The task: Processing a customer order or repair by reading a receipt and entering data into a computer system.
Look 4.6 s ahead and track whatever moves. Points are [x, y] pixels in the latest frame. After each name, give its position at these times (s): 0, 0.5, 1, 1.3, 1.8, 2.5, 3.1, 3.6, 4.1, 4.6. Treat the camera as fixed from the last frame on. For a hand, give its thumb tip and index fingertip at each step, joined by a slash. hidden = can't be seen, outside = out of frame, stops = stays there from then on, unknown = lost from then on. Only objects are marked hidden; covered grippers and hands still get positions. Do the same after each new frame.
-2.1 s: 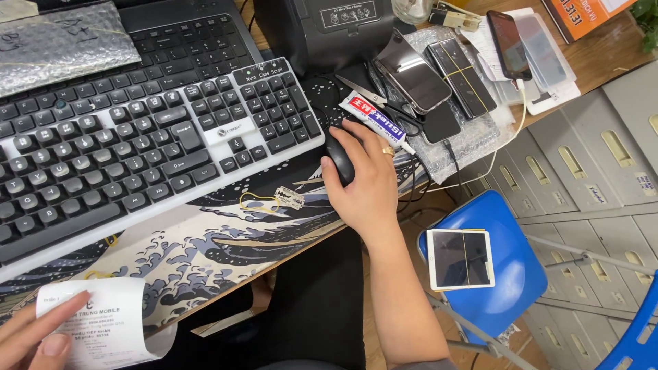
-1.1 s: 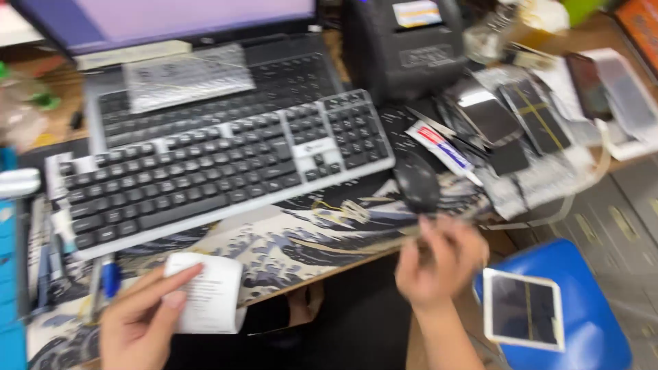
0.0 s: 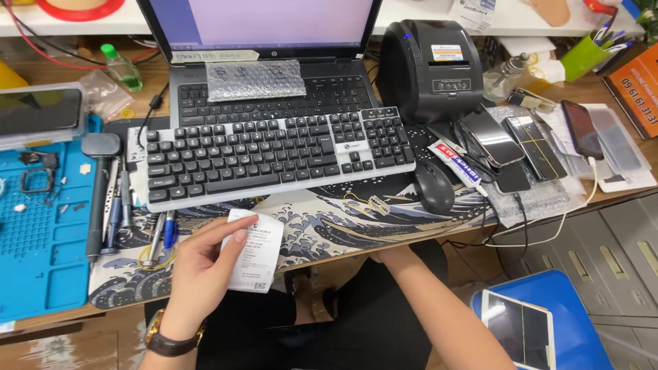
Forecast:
white printed receipt: [255, 253] [254, 278] [256, 277] [254, 273] [235, 276] [252, 265] [249, 253] [239, 239] stops
left hand: [243, 235]/[256, 221] [243, 249]/[257, 236] [245, 252]/[260, 239] [240, 258]/[255, 244] [212, 269]/[233, 259] [230, 251]/[245, 238] [231, 249]/[242, 225] [236, 251]/[224, 208] stops
right hand: [396, 239]/[386, 213] [301, 305]/[303, 299] [277, 338]/[274, 337] [277, 343]/[272, 330] [305, 313]/[299, 304] [309, 343]/[288, 333] [410, 190]/[421, 171] [410, 190]/[418, 174] stops

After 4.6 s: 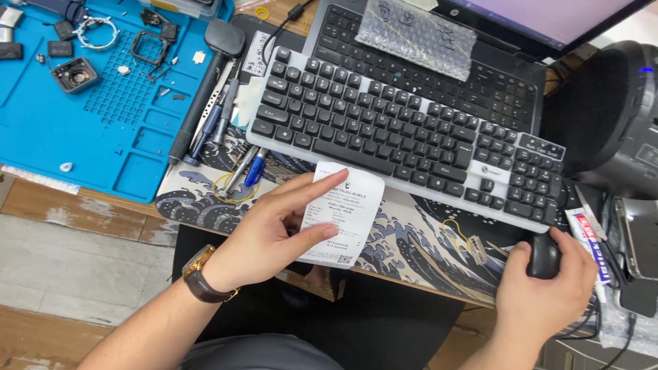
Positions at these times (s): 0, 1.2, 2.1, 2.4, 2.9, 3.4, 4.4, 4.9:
white printed receipt: [342, 215] [348, 220] [344, 226] [348, 229] [344, 228] [341, 223] [345, 224] [347, 224]
left hand: [333, 230]/[344, 176] [337, 230]/[349, 182] [326, 228]/[343, 193] [330, 229]/[346, 196] [329, 227]/[348, 193] [330, 220]/[350, 188] [326, 231]/[346, 197] [327, 233]/[345, 196]

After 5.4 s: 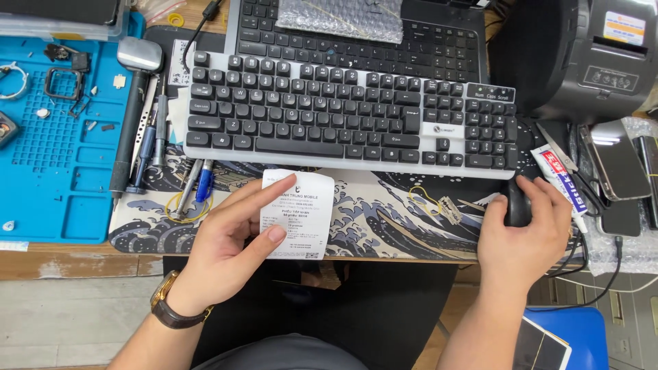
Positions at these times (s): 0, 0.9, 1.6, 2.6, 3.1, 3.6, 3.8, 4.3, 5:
white printed receipt: [298, 215] [304, 216] [308, 218] [302, 218] [302, 219] [302, 221] [305, 217] [311, 212] [305, 219]
left hand: [281, 228]/[290, 183] [284, 227]/[296, 186] [286, 230]/[300, 191] [283, 231]/[295, 190] [282, 233]/[296, 192] [284, 234]/[297, 193] [285, 229]/[297, 187] [273, 216]/[289, 181] [282, 221]/[296, 187]
right hand: [508, 199]/[520, 178] [505, 196]/[525, 175] [498, 200]/[513, 180] [507, 195]/[530, 172] [510, 195]/[532, 172] [509, 197]/[529, 173] [510, 196]/[530, 173] [507, 196]/[521, 173] [504, 196]/[522, 173]

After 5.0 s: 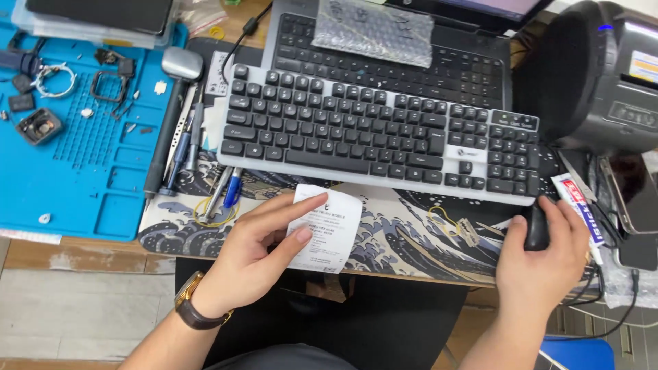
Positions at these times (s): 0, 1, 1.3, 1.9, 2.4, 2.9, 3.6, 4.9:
white printed receipt: [325, 229] [271, 260] [287, 251] stops
black computer mouse: [536, 227] [552, 236] stops
left hand: [308, 231]/[324, 198] [249, 208]/[276, 179] [308, 154]/[273, 97] [334, 147]/[304, 100] [336, 170]/[321, 127] [315, 170]/[290, 126] [309, 174]/[291, 131] [324, 192]/[318, 150]
right hand: [524, 221]/[543, 199] [478, 211]/[494, 192] [385, 181]/[385, 156] [392, 163]/[386, 138] [392, 149]/[398, 127] [362, 178]/[375, 150] [403, 162]/[432, 114] [475, 202]/[487, 183]

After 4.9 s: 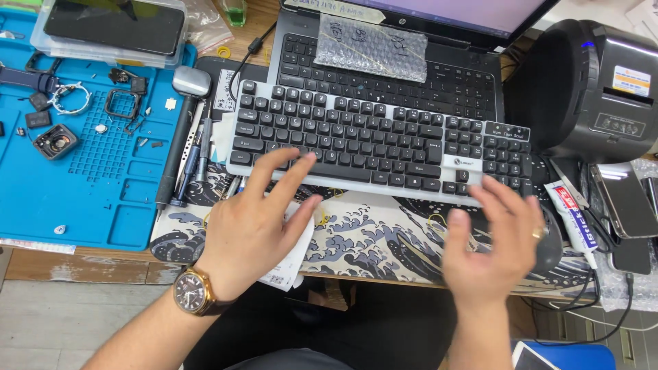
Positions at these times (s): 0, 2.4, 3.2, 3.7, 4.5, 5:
white printed receipt: [289, 257] [336, 280] [337, 278] [336, 274] [339, 272] [335, 276]
black computer mouse: [546, 243] [546, 243] [546, 243] [531, 236] stops
left hand: [316, 200]/[310, 160] [350, 260]/[346, 242] [347, 257]/[347, 239] [343, 249]/[336, 235] [345, 250]/[321, 259] [343, 253]/[318, 258]
right hand: [460, 207]/[471, 189] outside [396, 349]/[372, 325] [519, 228]/[544, 211] [521, 225]/[542, 212] [518, 230]/[540, 215]

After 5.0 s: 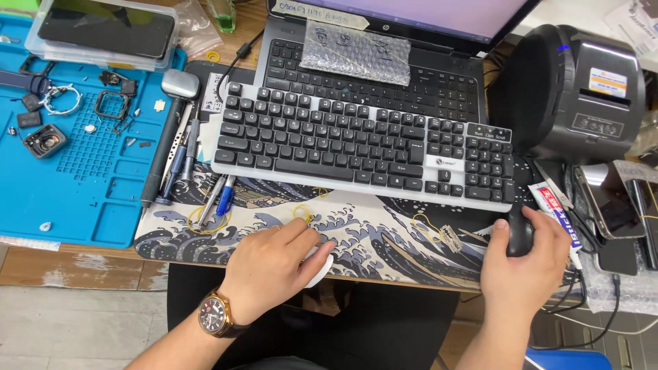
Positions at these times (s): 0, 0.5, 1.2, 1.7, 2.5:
white printed receipt: [323, 270] [321, 271] [324, 271] [323, 270] [156, 316]
left hand: [330, 247]/[306, 252] [331, 246]/[308, 249] [334, 245]/[309, 251] [335, 246]/[309, 252] [166, 295]/[168, 284]

